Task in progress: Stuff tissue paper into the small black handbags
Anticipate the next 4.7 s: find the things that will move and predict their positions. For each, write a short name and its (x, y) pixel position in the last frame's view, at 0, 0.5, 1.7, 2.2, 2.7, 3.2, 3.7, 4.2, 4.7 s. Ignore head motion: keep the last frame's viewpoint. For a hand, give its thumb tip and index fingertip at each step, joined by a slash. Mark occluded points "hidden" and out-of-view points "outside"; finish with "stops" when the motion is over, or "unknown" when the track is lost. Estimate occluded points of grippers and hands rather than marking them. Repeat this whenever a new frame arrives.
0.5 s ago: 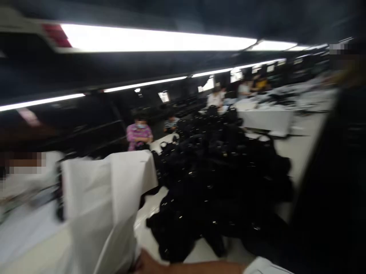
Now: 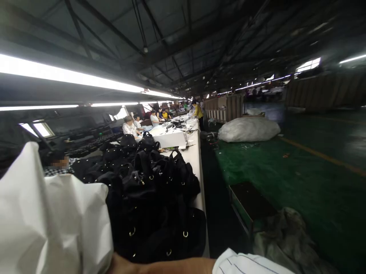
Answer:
white tissue paper sheet: hidden (90, 221) outside outside stops

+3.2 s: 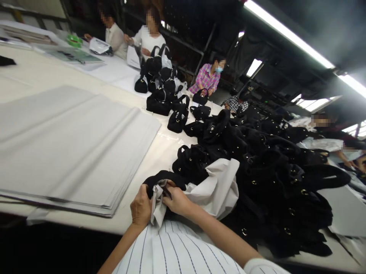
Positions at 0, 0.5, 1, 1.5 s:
left hand: (152, 192)/(149, 187) (148, 193)/(148, 186) (154, 192)/(155, 188) (147, 198)/(149, 187)
right hand: (163, 198)/(161, 189) (158, 200)/(152, 192) unknown

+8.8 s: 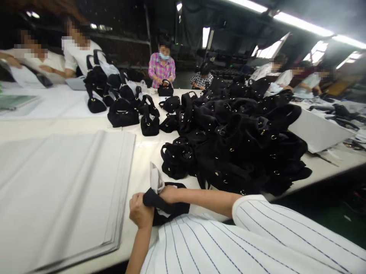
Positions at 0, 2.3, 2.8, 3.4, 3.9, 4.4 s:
small black handbag: (167, 204) (159, 210) (161, 209) (154, 210) (157, 211) (158, 219)
white tissue paper sheet: (157, 184) hidden hidden (148, 209) (158, 209) (158, 209)
left hand: (148, 198)/(147, 198) (155, 218)/(151, 204) (151, 223)/(153, 221) (138, 208)/(141, 210) (137, 226)/(135, 228) (156, 202)/(156, 192)
right hand: (160, 203)/(158, 205) (159, 217)/(156, 213) (165, 215)/(163, 206) (160, 217)/(150, 212) (164, 200)/(162, 196) (158, 197)/(162, 195)

